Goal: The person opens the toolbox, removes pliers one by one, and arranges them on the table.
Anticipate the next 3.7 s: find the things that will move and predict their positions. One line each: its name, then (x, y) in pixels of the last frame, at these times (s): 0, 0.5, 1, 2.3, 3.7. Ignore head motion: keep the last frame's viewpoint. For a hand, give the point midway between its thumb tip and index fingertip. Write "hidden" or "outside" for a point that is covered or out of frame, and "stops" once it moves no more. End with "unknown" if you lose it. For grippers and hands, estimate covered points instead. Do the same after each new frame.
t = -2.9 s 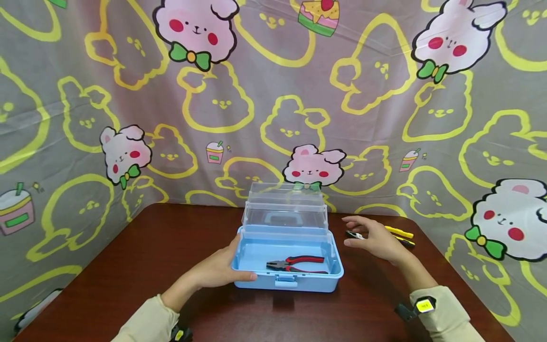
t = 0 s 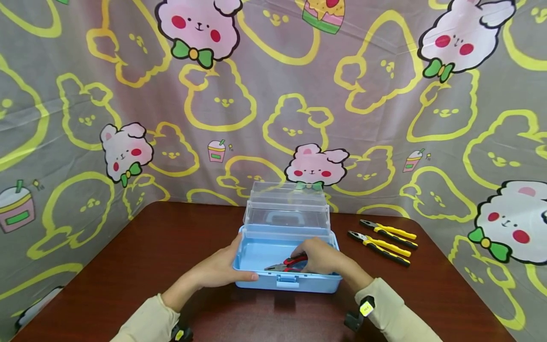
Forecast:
red and black pliers: (293, 264) (290, 258) (296, 255) (367, 244) (373, 262)
right hand: (294, 268) (291, 263) (299, 259) (370, 249) (374, 266)

